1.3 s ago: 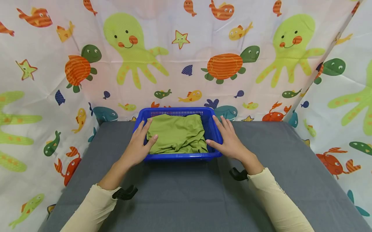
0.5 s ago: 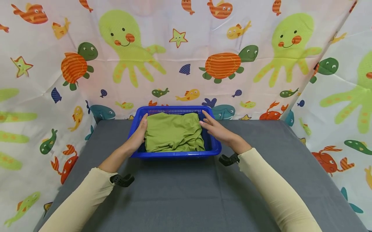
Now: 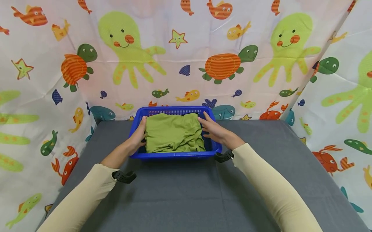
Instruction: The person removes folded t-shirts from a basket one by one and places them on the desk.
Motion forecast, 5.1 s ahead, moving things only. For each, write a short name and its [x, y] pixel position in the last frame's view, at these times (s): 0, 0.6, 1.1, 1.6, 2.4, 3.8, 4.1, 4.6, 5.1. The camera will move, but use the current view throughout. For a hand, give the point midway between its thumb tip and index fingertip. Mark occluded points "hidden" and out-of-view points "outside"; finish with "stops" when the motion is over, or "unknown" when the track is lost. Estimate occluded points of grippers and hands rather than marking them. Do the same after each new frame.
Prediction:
green folded t-shirt: [174, 133] [174, 133] [174, 133] [175, 136] [175, 137] [174, 133] [175, 131] [181, 124] [191, 116]
left hand: [148, 116] [146, 117] [146, 117] [152, 123] [164, 131] [161, 122] [160, 122] [164, 117] [174, 109]
right hand: [203, 115] [201, 117] [200, 119] [197, 118] [191, 124] [189, 120] [192, 117] [199, 108] [209, 100]

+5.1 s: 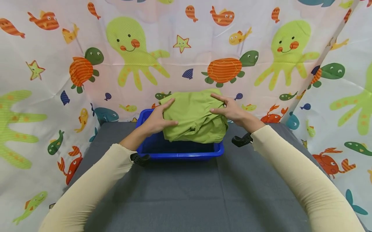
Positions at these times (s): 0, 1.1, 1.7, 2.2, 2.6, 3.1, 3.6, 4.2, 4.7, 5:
green folded t-shirt: [194, 117] [224, 120] [239, 119] [246, 122] [251, 125] [256, 129] [257, 131] [257, 134] [250, 140] [250, 140]
left hand: [178, 110] [208, 112] [223, 111] [231, 114] [238, 116] [243, 117] [245, 119] [247, 120] [244, 122] [242, 122]
right hand: [212, 102] [239, 105] [251, 105] [257, 107] [261, 109] [267, 111] [268, 112] [268, 114] [266, 116] [261, 118]

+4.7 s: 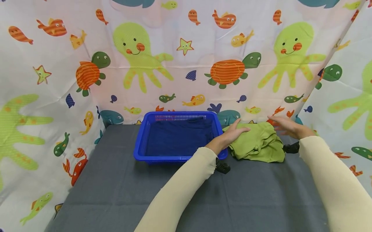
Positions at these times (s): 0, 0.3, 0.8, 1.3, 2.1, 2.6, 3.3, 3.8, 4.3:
left hand: [246, 122] [245, 122] [242, 120] [228, 121] [207, 129] [192, 132] [172, 131] [165, 129] [163, 128]
right hand: [269, 117] [264, 118] [255, 114] [245, 117] [230, 124] [221, 129] [208, 132] [203, 128] [204, 126]

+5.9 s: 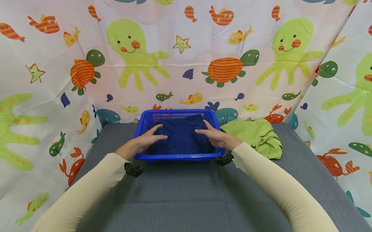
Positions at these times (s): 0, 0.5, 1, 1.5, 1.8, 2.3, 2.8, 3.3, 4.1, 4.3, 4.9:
left hand: [166, 131] [169, 133] [169, 131] [167, 132] [167, 133] [166, 129] [165, 123] [167, 134] unknown
right hand: [201, 125] [197, 128] [194, 130] [195, 133] [196, 132] [198, 128] [198, 122] [195, 134] stops

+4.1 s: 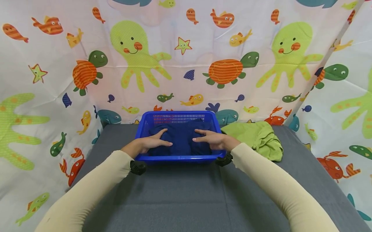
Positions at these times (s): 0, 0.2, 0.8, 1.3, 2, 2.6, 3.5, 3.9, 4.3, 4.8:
navy blue folded t-shirt: [180, 138] [180, 138] [179, 137] [181, 137] [181, 134] [185, 124] [196, 112] [207, 109] [219, 106] [239, 105]
right hand: [196, 135] [195, 134] [196, 133] [197, 129] [199, 124] [208, 113] [222, 100] [232, 96] [245, 93] [268, 92]

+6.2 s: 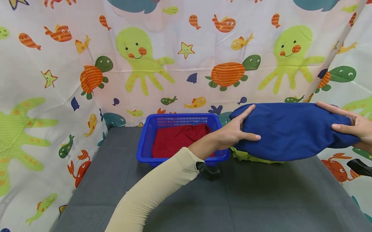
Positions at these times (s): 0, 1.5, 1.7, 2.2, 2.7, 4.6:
navy blue folded t-shirt: [289, 130] [311, 167] [308, 170] [300, 172] [296, 175] [294, 177]
left hand: [258, 120] [281, 159] [278, 162] [270, 165] [267, 170] [259, 170]
right hand: [320, 114] [334, 149] [326, 150] [314, 154] [310, 160] [317, 155]

